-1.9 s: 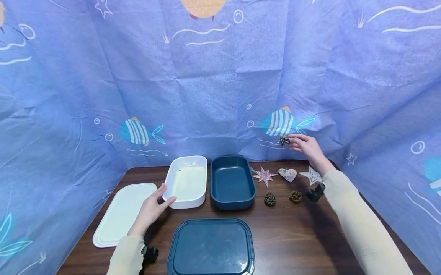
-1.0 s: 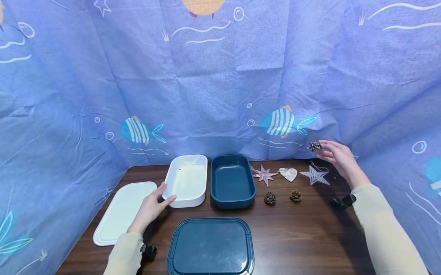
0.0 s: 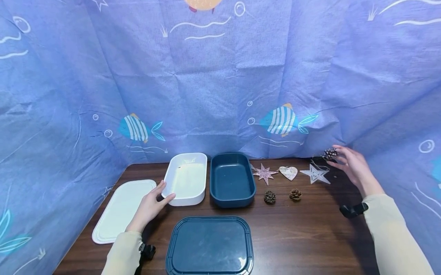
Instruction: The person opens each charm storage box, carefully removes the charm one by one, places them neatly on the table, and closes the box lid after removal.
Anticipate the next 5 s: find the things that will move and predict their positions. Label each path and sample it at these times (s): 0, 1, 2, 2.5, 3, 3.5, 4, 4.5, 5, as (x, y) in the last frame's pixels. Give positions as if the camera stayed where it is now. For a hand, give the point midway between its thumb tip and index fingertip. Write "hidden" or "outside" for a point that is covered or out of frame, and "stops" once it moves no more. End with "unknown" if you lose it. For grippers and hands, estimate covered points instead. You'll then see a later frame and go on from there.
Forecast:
white-tipped pine cone ornament: (330, 154) (334, 161) (322, 191) (323, 193) stops
right hand: (338, 149) (345, 158) (323, 184) (325, 186) (323, 189) (328, 187) (327, 187) (332, 174) (313, 165)

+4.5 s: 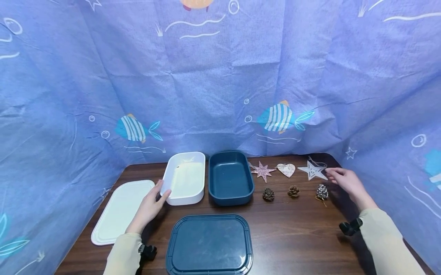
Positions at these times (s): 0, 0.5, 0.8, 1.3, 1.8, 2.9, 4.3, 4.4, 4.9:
dark blue box lid: (209, 244) (209, 244) (209, 244) (209, 244) (209, 244) (212, 242) (224, 199) (225, 195) (239, 200)
left hand: (164, 185) (161, 189) (170, 205) (173, 222) (175, 230) (176, 234) (186, 190) (187, 187) (206, 184)
right hand: (329, 170) (310, 161) (290, 171) (260, 200) (252, 223) (246, 233) (261, 184) (260, 181) (256, 175)

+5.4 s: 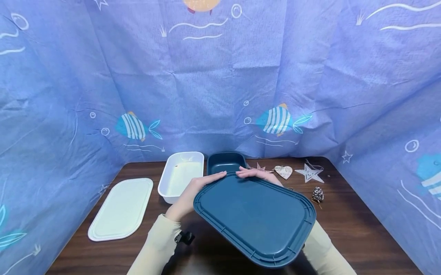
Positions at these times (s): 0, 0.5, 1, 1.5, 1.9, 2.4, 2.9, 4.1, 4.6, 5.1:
dark blue box lid: (255, 217) (256, 215) (254, 192) (250, 156) (240, 147) (230, 153) (228, 161) (232, 171) stops
left hand: (223, 186) (221, 182) (210, 170) (212, 169) (209, 165) (209, 160) (209, 163) (213, 173) stops
right hand: (245, 183) (252, 186) (256, 177) (257, 169) (256, 159) (257, 152) (250, 158) (252, 168) (253, 171) (253, 172)

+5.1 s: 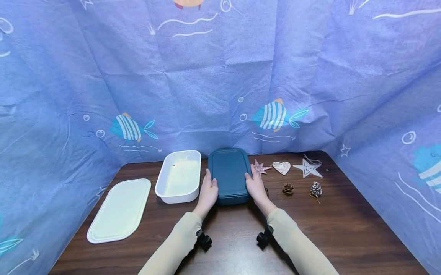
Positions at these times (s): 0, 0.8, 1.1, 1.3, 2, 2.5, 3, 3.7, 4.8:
left hand: (210, 174) (212, 175) (223, 167) (228, 166) (229, 170) (228, 171) (191, 160) (110, 165) (102, 204)
right hand: (250, 169) (250, 170) (242, 166) (237, 165) (237, 169) (236, 170) (220, 170) (172, 189) (147, 229)

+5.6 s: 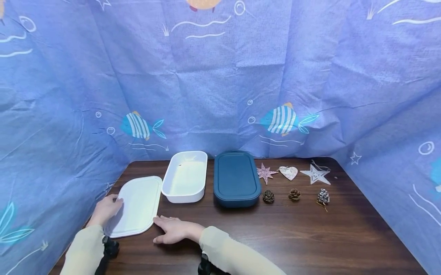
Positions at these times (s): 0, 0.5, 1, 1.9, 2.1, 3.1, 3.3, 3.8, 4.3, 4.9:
white box lid: (134, 205) (133, 207) (128, 210) (132, 181) (143, 176) (174, 155) (179, 154) (185, 159) (187, 174) (191, 170)
right hand: (151, 231) (152, 232) (149, 233) (154, 201) (161, 193) (195, 169) (202, 164) (212, 161) (214, 165) (215, 154)

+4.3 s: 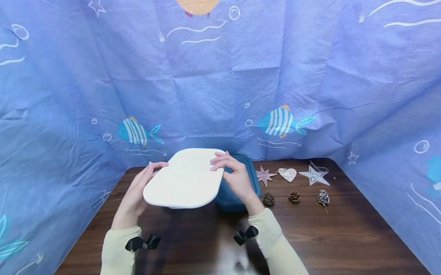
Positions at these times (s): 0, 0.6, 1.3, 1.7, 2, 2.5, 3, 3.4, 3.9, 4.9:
white box lid: (186, 179) (190, 175) (186, 164) (186, 164) (182, 162) (182, 169) (183, 174) (184, 174) (185, 176) (185, 178)
left hand: (160, 166) (163, 164) (158, 158) (161, 156) (158, 155) (160, 162) (162, 168) (165, 168) (165, 171) (166, 173)
right hand: (213, 169) (214, 158) (210, 160) (209, 160) (203, 158) (202, 164) (203, 169) (204, 170) stops

